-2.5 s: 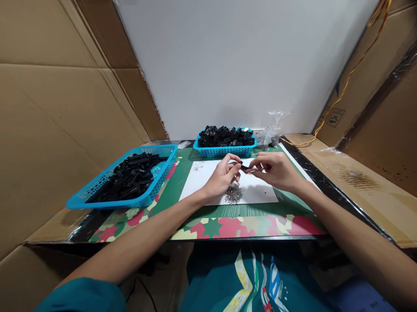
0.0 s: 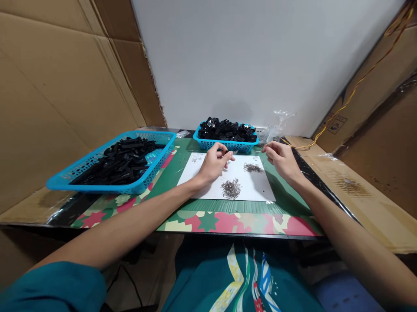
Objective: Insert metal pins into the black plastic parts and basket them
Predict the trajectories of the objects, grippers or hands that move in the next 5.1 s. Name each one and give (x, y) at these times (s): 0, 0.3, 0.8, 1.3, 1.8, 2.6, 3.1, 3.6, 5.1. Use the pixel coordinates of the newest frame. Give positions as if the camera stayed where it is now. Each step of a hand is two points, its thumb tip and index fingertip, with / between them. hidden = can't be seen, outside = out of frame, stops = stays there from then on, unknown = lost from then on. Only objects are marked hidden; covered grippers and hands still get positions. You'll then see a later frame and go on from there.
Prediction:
black plastic part: (221, 153) (224, 152) (225, 155) (227, 161) (229, 160) (233, 163) (244, 157) (244, 167) (245, 177)
left hand: (233, 152)/(227, 153) (233, 153)/(229, 151) (234, 156)/(236, 157) (236, 160)/(241, 161) (236, 162)/(243, 163) (247, 164)/(247, 165) (247, 164)/(245, 170) (246, 170)/(252, 168) (244, 180)/(250, 177)
right hand: (264, 148)/(264, 154) (263, 165)/(266, 168) (264, 171)/(266, 173) (263, 171)/(267, 172) (264, 164)/(265, 167) (251, 162)/(255, 164) (244, 164)/(248, 168) (256, 164)/(265, 166) (253, 171)/(260, 176)

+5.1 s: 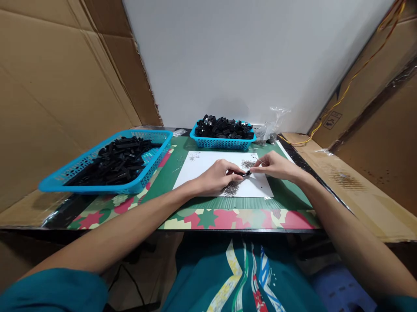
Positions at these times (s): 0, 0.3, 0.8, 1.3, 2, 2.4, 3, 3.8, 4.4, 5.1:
black plastic part: (242, 174) (243, 175) (243, 174) (242, 173) (213, 111) (212, 117) hidden hidden hidden hidden
black plastic part: hidden hidden hidden hidden hidden hidden hidden (157, 110) (233, 160) (219, 150)
left hand: (242, 177)/(248, 175) (241, 178)/(248, 176) (240, 179)/(247, 175) (239, 177)/(246, 174) (215, 110)/(215, 112) (219, 119)/(215, 119) (135, 148)/(125, 144) (159, 113)/(165, 108) (239, 154)/(237, 149) (231, 147)/(232, 151)
right hand: (251, 168)/(257, 173) (258, 150)/(255, 154) (246, 159)/(251, 164) (245, 161)/(250, 167) (252, 147)/(253, 157) (251, 149)/(255, 162) (249, 155)/(257, 169) (240, 172)/(240, 177) (239, 182)/(239, 183) (246, 178)/(246, 181)

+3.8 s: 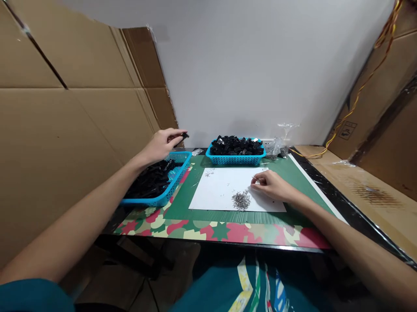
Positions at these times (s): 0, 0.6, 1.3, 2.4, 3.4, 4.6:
black plastic part: (182, 136) (244, 174) (231, 165) (248, 175) (252, 170) (256, 168)
left hand: (183, 138)/(188, 133) (249, 168)/(248, 163) (242, 162)/(244, 165) (258, 174)/(256, 180) (252, 169)/(255, 173) (254, 175)/(256, 169)
right hand: (252, 185)/(253, 190) (252, 195)/(252, 196) (258, 191)/(259, 194) (254, 176)/(257, 178) (260, 176)/(256, 178) (257, 177)/(254, 182)

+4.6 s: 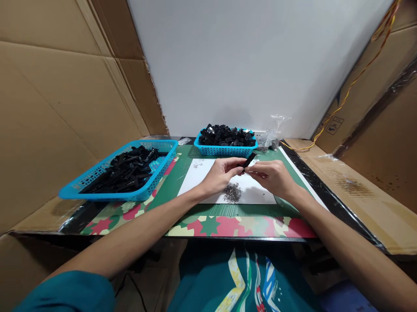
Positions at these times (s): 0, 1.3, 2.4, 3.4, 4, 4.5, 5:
black plastic part: (248, 161) (248, 178) (244, 179) (239, 164) (251, 173) (249, 171) (238, 168)
left hand: (246, 168)/(248, 162) (245, 179)/(245, 177) (243, 182)/(247, 180) (235, 166)/(235, 164) (248, 168)/(246, 173) (252, 172)/(247, 177) (249, 169)/(245, 173)
right hand: (249, 171)/(245, 175) (253, 164)/(248, 168) (240, 170)/(248, 174) (262, 174)/(263, 174) (252, 169)/(255, 170) (249, 172)/(252, 170) (247, 167)/(249, 173)

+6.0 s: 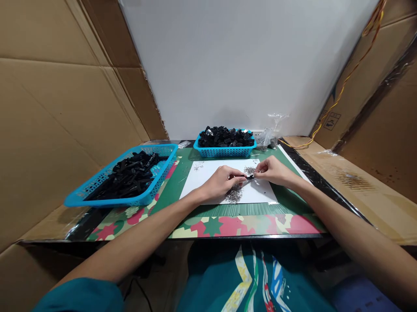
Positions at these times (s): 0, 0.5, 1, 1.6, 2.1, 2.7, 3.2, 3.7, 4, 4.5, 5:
black plastic part: (248, 178) (248, 180) (247, 178) (248, 179) (248, 179) (247, 180) (248, 180) (248, 179) (248, 179) (249, 179) (223, 145)
left hand: (246, 178)/(249, 182) (248, 181)/(249, 187) (247, 182)/(248, 186) (248, 185)/(251, 183) (248, 185)/(251, 184) (247, 184)/(248, 187) (246, 183)/(250, 183) (247, 182)/(249, 185) (246, 182)/(251, 183) (246, 182)/(251, 183) (225, 151)/(228, 144)
right hand: (255, 176)/(257, 179) (256, 178)/(258, 180) (253, 173)/(260, 181) (253, 170)/(257, 175) (257, 176)/(260, 181) (256, 178)/(259, 181) (260, 163)/(257, 168) (248, 166)/(257, 170) (247, 167)/(257, 171) (247, 168)/(257, 173) (259, 155)/(266, 163)

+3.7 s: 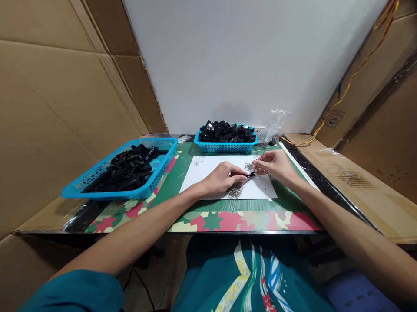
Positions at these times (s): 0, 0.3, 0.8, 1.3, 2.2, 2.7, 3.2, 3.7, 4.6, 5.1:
black plastic part: (248, 175) (248, 175) (249, 175) (224, 140) (206, 118) hidden hidden hidden hidden hidden
black plastic part: hidden hidden hidden hidden hidden hidden (146, 141) (207, 133) (224, 161) (241, 164)
left hand: (247, 179)/(249, 181) (246, 178)/(251, 180) (246, 178)/(251, 180) (226, 146)/(229, 140) (210, 117)/(209, 123) (150, 151)/(144, 150) (152, 150)/(150, 147) (216, 138)/(213, 136) (228, 156)/(229, 149) (252, 168)/(249, 163)
right hand: (249, 162)/(257, 166) (248, 163)/(257, 168) (247, 165)/(257, 170) (260, 151)/(266, 159) (257, 156)/(262, 165) (257, 159)/(259, 164) (258, 158)/(260, 165) (261, 153)/(262, 160) (255, 168)/(259, 174) (251, 159)/(255, 166)

